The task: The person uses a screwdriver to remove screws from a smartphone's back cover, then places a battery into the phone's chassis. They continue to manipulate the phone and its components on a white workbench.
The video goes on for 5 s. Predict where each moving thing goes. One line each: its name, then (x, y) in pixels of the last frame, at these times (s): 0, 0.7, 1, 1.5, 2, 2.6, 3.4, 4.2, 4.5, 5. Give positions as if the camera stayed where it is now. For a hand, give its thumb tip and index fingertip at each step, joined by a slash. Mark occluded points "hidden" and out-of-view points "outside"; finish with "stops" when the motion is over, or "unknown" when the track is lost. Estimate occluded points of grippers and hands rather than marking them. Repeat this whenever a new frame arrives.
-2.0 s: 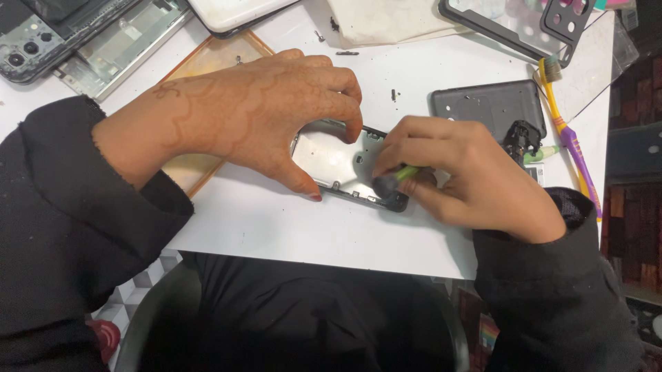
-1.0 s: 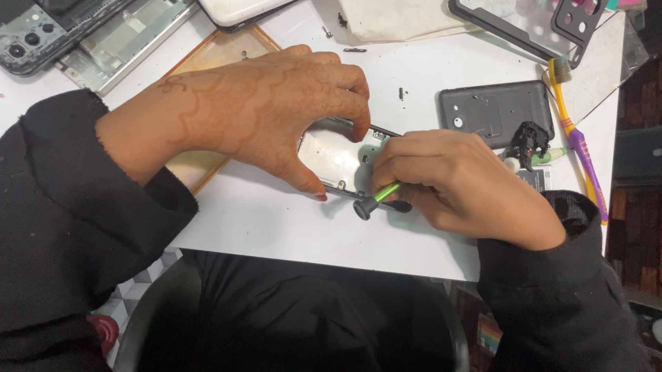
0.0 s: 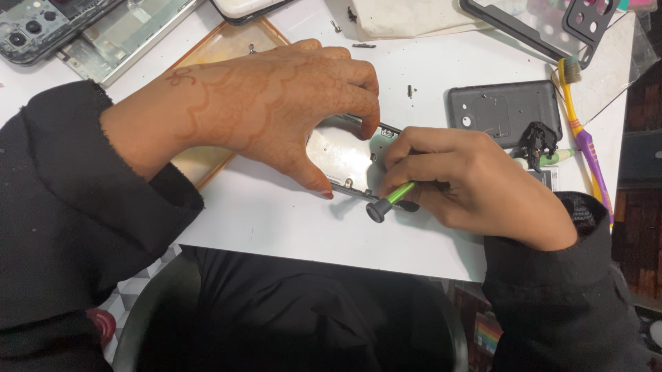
dark grey smartphone chassis: (348, 157) (364, 143) (384, 146) (364, 170) (331, 248) (352, 291) (377, 282) (362, 187) (340, 155) (314, 176)
green and black screwdriver: (403, 189) (543, 91) (523, 105) (475, 147) (436, 259) (464, 326) (502, 314) (485, 183) (454, 137) (424, 167)
left hand: (324, 199)/(355, 145) (337, 183)/(371, 126) (357, 183)/(392, 126) (335, 216)/(368, 157) (302, 281)/(335, 222) (323, 325)/(358, 271) (348, 318)/(384, 260) (331, 228)/(368, 168) (308, 197)/(345, 135) (285, 220)/(325, 157)
right hand: (405, 201)/(379, 193) (498, 117)/(596, 65) (504, 119)/(619, 48) (455, 154)/(543, 97) (418, 256)/(500, 219) (455, 322)/(542, 312) (487, 305)/(583, 292) (466, 185)/(563, 144) (438, 143)/(526, 91) (419, 176)/(506, 121)

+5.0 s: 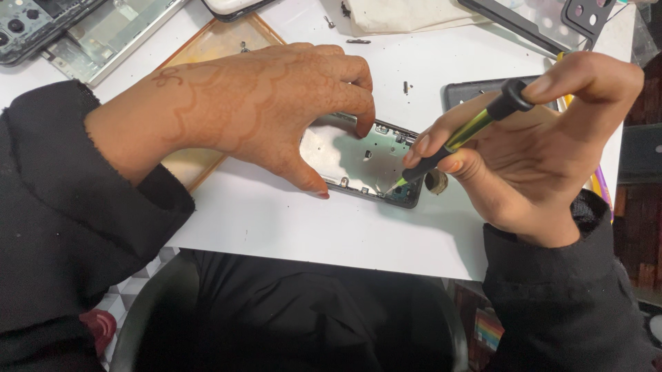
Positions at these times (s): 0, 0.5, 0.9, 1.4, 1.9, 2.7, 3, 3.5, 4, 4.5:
dark grey smartphone chassis: (346, 156) (313, 177) (290, 122) (262, 77) (258, 71) (203, 63) (177, 49) (142, 43) (126, 48) (39, 60)
green and black screwdriver: (456, 141) (415, 171) (387, 92) (347, 25) (343, 17) (269, 8) outside outside outside (105, 31)
left hand: (320, 197)/(356, 138) (282, 217)/(320, 158) (261, 168)/(295, 106) (232, 129)/(269, 64) (230, 114)/(266, 49) (167, 134)/(213, 51) (140, 121)/(191, 39) (109, 106)/(154, 26) (95, 120)/(140, 39) (16, 130)/(57, 49)
right hand: (450, 149)/(532, 96) (409, 173)/(479, 124) (384, 104)/(447, 34) (344, 48)/outside (341, 35)/outside (271, 29)/outside (234, 7)/outside outside (189, 9)/outside (135, 50)/outside

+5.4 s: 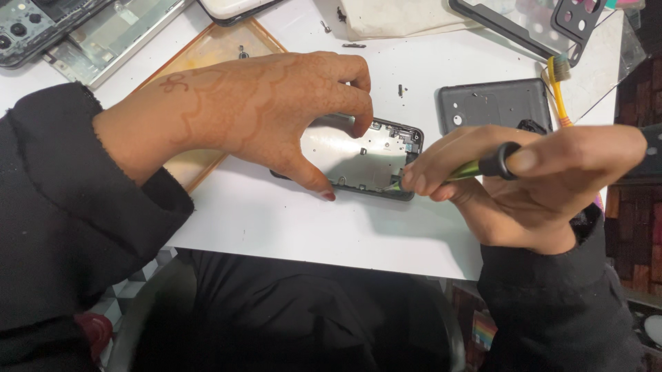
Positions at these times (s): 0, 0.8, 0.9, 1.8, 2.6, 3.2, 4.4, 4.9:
dark grey smartphone chassis: (344, 154) (430, 185) (430, 188) (462, 193) (511, 185) (523, 157) (541, 141) (546, 128)
green and black screwdriver: (453, 173) outside outside outside outside outside outside outside
left hand: (322, 196)/(352, 133) (384, 280)/(451, 146) (379, 279)/(445, 148) (431, 278)/(476, 161) (477, 254)/(523, 156) (491, 229)/(531, 129) (511, 206)/(551, 113) (516, 189)/(554, 102)

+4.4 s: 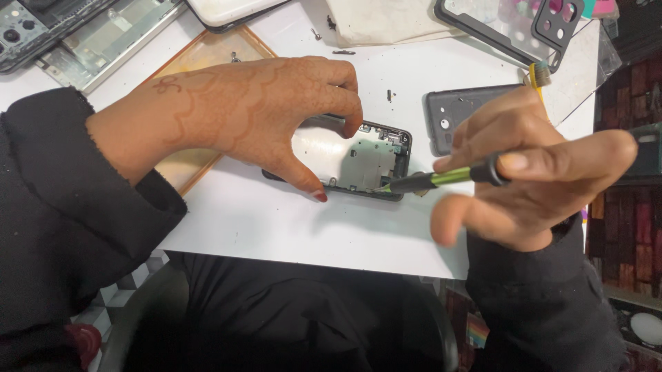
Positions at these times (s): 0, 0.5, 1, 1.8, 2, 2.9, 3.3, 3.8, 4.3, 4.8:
dark grey smartphone chassis: (336, 155) (344, 145) (351, 143) (352, 143) (351, 142) (345, 135) stops
green and black screwdriver: (438, 179) (445, 163) (449, 170) (451, 174) (451, 181) (440, 168) (444, 164) (454, 144) (537, 36) (513, 30)
left hand: (316, 199)/(346, 136) (323, 187)/(352, 128) (330, 185)/(359, 125) (331, 187)/(361, 124) (331, 186)/(361, 125) (325, 182)/(353, 115) (324, 182)/(355, 114) (323, 180)/(356, 115) (328, 184)/(370, 110) (324, 193)/(366, 111)
right hand: (434, 197)/(513, 139) (452, 179)/(520, 132) (458, 216)/(539, 152) (448, 180)/(496, 134) (447, 193)/(506, 152) (421, 189)/(493, 131) (412, 206)/(503, 128) (421, 179)/(543, 92) outside/(564, 5) (518, 15)/outside

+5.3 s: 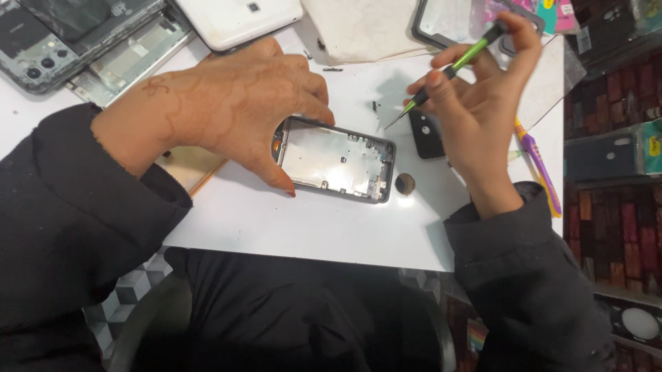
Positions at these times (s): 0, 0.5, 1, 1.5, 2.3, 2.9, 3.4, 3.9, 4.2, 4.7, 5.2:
dark grey smartphone chassis: (331, 160) (348, 170) (348, 173) (344, 175) (315, 169) stops
green and black screwdriver: (451, 70) (387, 136) (476, 71) (607, 50) outside (523, 185) (469, 194) (465, 187) (478, 194) (541, 190) (395, 179)
silver and black phone battery: hidden (498, 176) (498, 176) (498, 176) (498, 176) (497, 189) (440, 208) (434, 210) (447, 213) (508, 200) (519, 193)
left hand: (286, 198)/(325, 122) (306, 148)/(322, 111) (328, 100)/(332, 81) (330, 182)/(346, 131) (328, 149)/(343, 139) (319, 156)/(336, 126) (324, 156)/(338, 130) (322, 159)/(334, 133) (323, 159)/(335, 133) (324, 159)/(336, 132) (320, 150)/(332, 128)
right hand: (426, 76)/(496, 19) (378, 166)/(383, 85) (457, 104)/(517, 2) (590, 40)/(601, 52) (605, 126)/(608, 137) (468, 194)/(530, 180) (429, 234)/(445, 177) (439, 239)/(433, 174) (448, 245)/(442, 184) (487, 220)/(543, 185) (371, 226)/(373, 148)

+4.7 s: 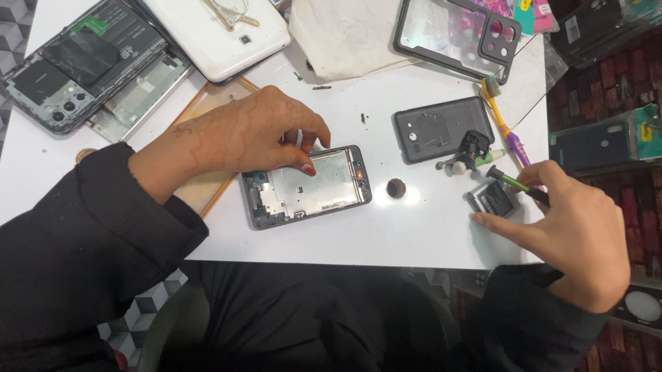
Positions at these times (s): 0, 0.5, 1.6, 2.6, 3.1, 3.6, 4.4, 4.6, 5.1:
dark grey smartphone chassis: (307, 187) (306, 187) (333, 113) (330, 106) (328, 106) (332, 111) (351, 69) (333, 99) (326, 124)
green and black screwdriver: (526, 189) (382, 189) (420, 101) (420, 102) (422, 104) (432, 100) (459, 80) (434, 93) (416, 126)
left hand: (315, 174)/(325, 148) (311, 166)/(322, 144) (296, 89)/(298, 77) (292, 101)/(296, 66) (293, 90)/(295, 58) (290, 73)/(300, 53) (244, 46)/(267, 22) (288, 80)/(293, 50) (292, 93)/(292, 68)
right hand: (477, 220)/(528, 183) (363, 235)/(360, 162) (391, 105)/(397, 99) (392, 107)/(399, 102) (390, 111)/(395, 107) (402, 112)/(401, 112) (433, 88)/(431, 81) (405, 108)/(404, 104) (390, 140)/(386, 138)

